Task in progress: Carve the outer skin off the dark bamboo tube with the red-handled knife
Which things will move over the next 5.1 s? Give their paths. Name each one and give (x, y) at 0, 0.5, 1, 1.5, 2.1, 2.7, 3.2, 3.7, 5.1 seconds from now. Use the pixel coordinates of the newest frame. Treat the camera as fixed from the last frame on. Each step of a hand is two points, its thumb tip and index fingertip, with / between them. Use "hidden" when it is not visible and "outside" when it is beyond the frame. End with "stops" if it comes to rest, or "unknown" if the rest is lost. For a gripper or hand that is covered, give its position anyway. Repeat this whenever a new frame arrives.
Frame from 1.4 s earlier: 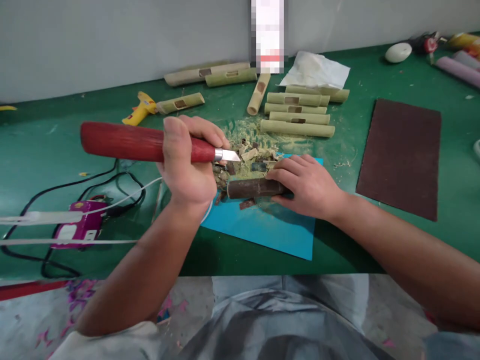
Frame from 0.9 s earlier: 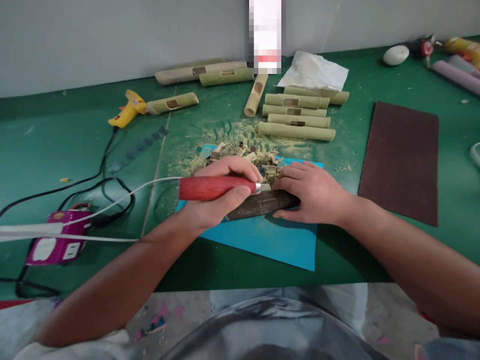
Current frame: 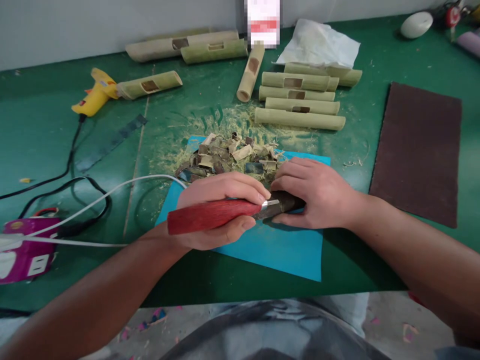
red-handled carving knife: (223, 213) (223, 212) (224, 214) (211, 219) (193, 224) (196, 223) hidden hidden (205, 217)
left hand: (218, 232)/(225, 214) (217, 231)/(226, 215) (226, 228)/(230, 217) (218, 224)/(223, 220) (202, 224)/(208, 226) (146, 264)/(162, 218) unknown

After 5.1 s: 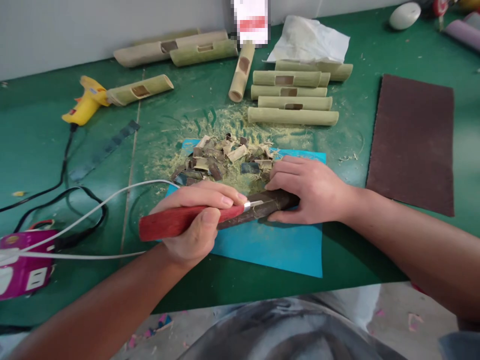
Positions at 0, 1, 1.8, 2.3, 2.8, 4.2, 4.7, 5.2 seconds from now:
red-handled carving knife: (203, 218) (219, 213) (199, 221) (180, 215) (179, 193) (194, 211) (193, 213) (198, 205)
dark bamboo tube: (263, 206) (262, 205) (261, 203) (258, 203) (265, 185) (272, 180) (268, 188) (265, 197)
left hand: (175, 219)/(184, 215) (200, 220)/(204, 211) (180, 218)/(182, 222) (155, 209)/(164, 217) (143, 206)/(124, 189) (178, 226)/(160, 203) (171, 215)/(155, 209) (178, 217)/(172, 198)
right hand: (221, 221)/(228, 204) (220, 223)/(227, 204) (222, 221)/(227, 200) (222, 221)/(225, 201) (231, 206)/(216, 167) (235, 202)/(217, 161) (234, 201)/(217, 170) (226, 215)/(223, 197)

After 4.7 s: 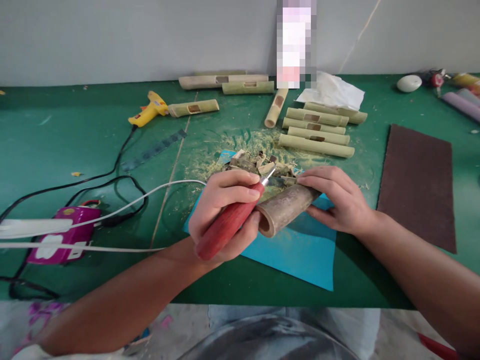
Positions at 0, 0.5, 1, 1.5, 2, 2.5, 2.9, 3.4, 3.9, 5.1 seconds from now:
red-handled carving knife: (235, 216) (238, 211) (259, 219) (261, 221) (244, 230) (239, 223) (235, 218) (236, 220) (236, 220) (241, 219)
dark bamboo tube: (289, 207) (282, 216) (283, 218) (283, 220) (281, 219) stops
left hand: (215, 216)/(210, 208) (222, 218)/(218, 203) (234, 228)/(240, 218) (244, 231)/(248, 224) (232, 230)/(235, 231) unknown
right hand: (257, 214)/(249, 187) (246, 227)/(244, 210) (244, 228)/(243, 212) (242, 229)/(241, 214) (243, 229)/(244, 215) stops

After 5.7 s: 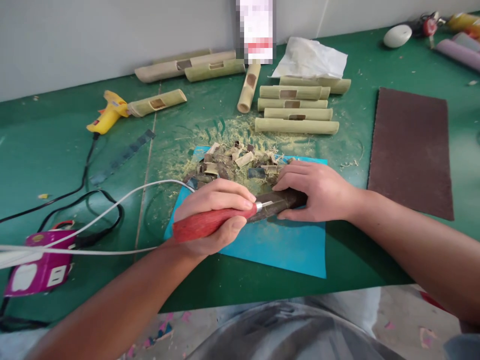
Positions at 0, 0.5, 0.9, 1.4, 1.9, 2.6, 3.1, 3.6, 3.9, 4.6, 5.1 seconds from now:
red-handled carving knife: (223, 219) (229, 216) (235, 217) (237, 209) (214, 222) (236, 215) (224, 214) (207, 218) (232, 209) (215, 216) (220, 212)
left hand: (203, 224)/(207, 217) (205, 220)/(210, 213) (218, 223)/(221, 213) (224, 213)/(226, 213) (206, 215)/(205, 218) (225, 229)/(227, 213) (209, 211)/(213, 214) (189, 209)/(192, 209) (214, 215)/(218, 204) (202, 211)/(202, 214) (214, 211)/(214, 214)

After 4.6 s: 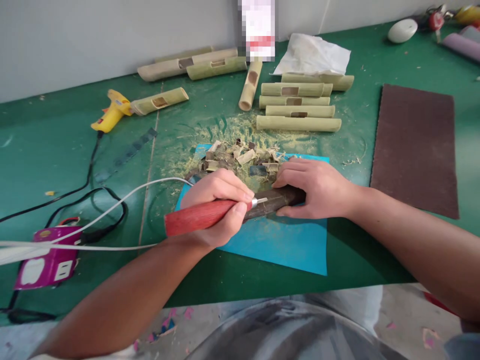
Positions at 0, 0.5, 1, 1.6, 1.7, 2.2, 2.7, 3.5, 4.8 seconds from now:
red-handled carving knife: (216, 213) (222, 209) (214, 211) (220, 211) (219, 209) (223, 206) (234, 208) (213, 217) (223, 217)
left hand: (204, 208)/(203, 211) (216, 208)/(216, 211) (201, 207)/(207, 213) (193, 227)/(196, 203) (201, 216)/(192, 207) (201, 212)/(208, 207) (213, 219)/(219, 207) (198, 210)/(200, 214) (213, 222)/(217, 224)

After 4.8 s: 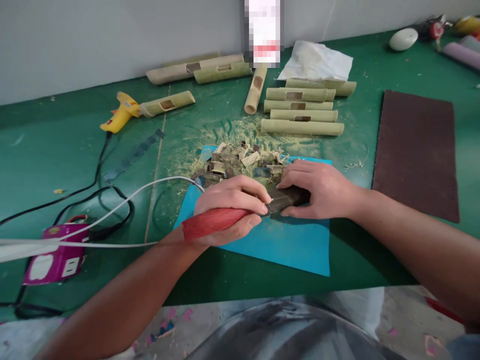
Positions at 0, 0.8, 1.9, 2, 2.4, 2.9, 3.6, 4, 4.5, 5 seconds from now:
red-handled carving knife: (228, 217) (222, 205) (229, 205) (230, 205) (231, 211) (233, 205) (232, 207) (244, 209) stops
left hand: (218, 222)/(222, 224) (191, 209)/(168, 186) (180, 202)/(184, 201) (178, 200)/(184, 201) (190, 215)/(187, 210) (194, 211)/(186, 180) (209, 204)/(218, 200) (224, 211)/(232, 207) (226, 213)/(233, 207) (234, 214)/(235, 208)

